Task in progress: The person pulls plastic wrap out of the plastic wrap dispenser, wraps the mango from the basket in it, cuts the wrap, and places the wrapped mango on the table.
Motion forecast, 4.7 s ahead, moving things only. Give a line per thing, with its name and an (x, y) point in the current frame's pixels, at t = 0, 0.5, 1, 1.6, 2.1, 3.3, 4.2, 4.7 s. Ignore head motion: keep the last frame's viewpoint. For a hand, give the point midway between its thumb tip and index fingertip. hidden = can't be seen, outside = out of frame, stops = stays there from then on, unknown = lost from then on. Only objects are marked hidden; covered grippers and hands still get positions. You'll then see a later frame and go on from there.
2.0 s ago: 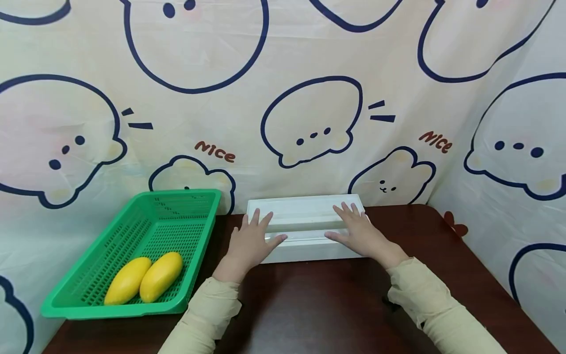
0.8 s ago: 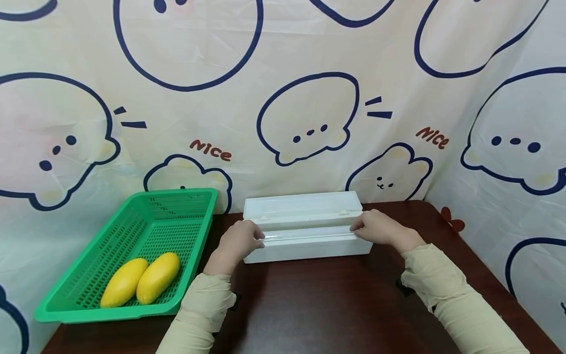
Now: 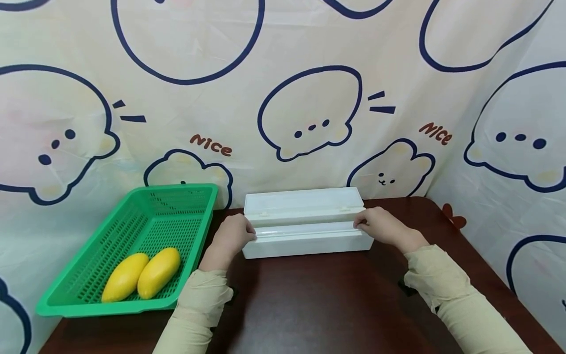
clear plastic wrap sheet: (306, 232) (305, 232) (305, 229) (306, 225) (306, 220) (307, 217) (308, 214) (308, 212)
left hand: (248, 237) (247, 236) (247, 231) (247, 219) (246, 212) (244, 211) (242, 204) (240, 202)
right hand: (350, 228) (352, 228) (353, 223) (356, 216) (357, 210) (362, 203) (368, 198) (372, 197)

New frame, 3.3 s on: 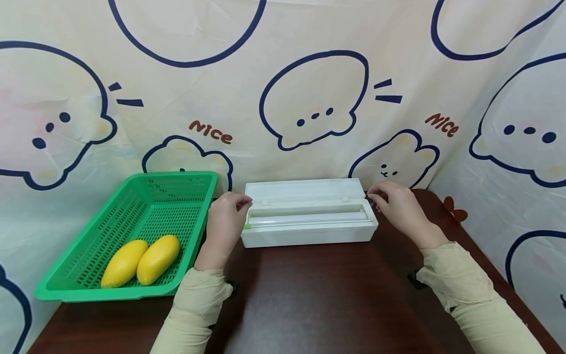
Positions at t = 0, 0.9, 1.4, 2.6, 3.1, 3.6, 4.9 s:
clear plastic wrap sheet: (309, 208) (309, 205) (310, 204) (313, 222) (314, 230) (315, 257) (313, 264)
left hand: (244, 202) (242, 195) (241, 193) (239, 229) (236, 243) (240, 287) (247, 301)
right hand: (364, 196) (371, 191) (375, 190) (390, 226) (389, 229) (381, 272) (369, 289)

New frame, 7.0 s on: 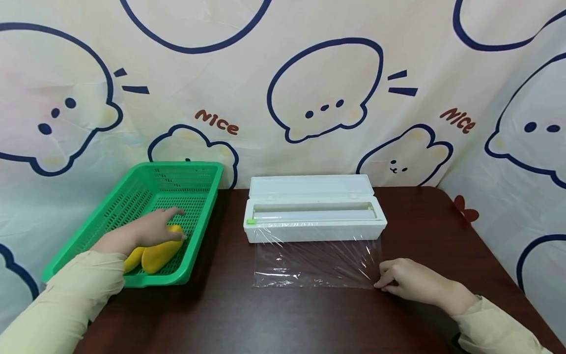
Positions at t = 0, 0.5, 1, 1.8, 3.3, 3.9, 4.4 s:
yellow mango: (163, 250) (163, 249) (163, 249) (160, 225) (328, 259) stops

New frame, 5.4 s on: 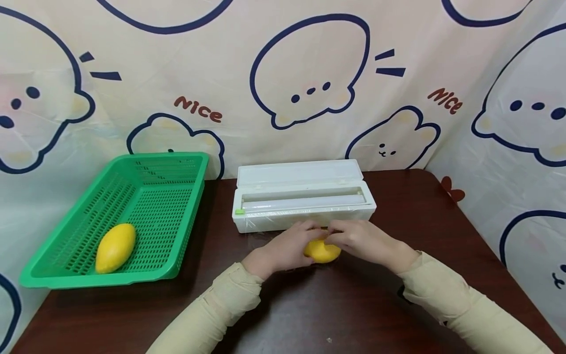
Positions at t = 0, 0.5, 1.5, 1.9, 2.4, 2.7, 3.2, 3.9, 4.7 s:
clear plastic wrap sheet: (306, 243) (305, 241) (289, 247) (290, 247) (291, 246) (292, 244) (304, 238) (311, 237) (312, 238)
left hand: (317, 247) (317, 241) (243, 274) (243, 274) (243, 266) (253, 264) (287, 243) (305, 242) (305, 253)

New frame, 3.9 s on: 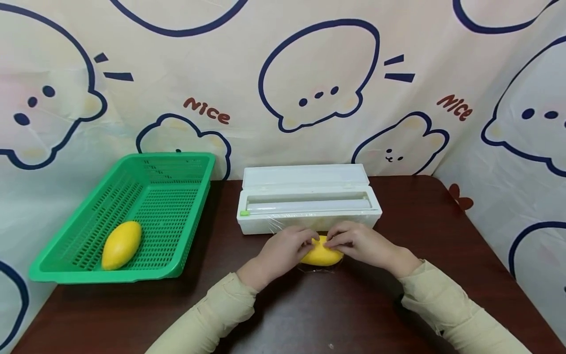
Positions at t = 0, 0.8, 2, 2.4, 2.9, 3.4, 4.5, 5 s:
yellow mango: (319, 251) (319, 251) (319, 250) (320, 246) (314, 240) (310, 236) (314, 233) (315, 231)
clear plastic wrap sheet: (316, 241) (316, 242) (317, 242) (318, 237) (313, 233) (310, 232) (313, 230) (314, 227)
left hand: (310, 246) (309, 256) (309, 251) (311, 245) (311, 240) (311, 232) (303, 235) (299, 234)
right hand: (323, 250) (323, 257) (315, 250) (319, 245) (314, 251) (311, 235) (314, 231) (315, 229)

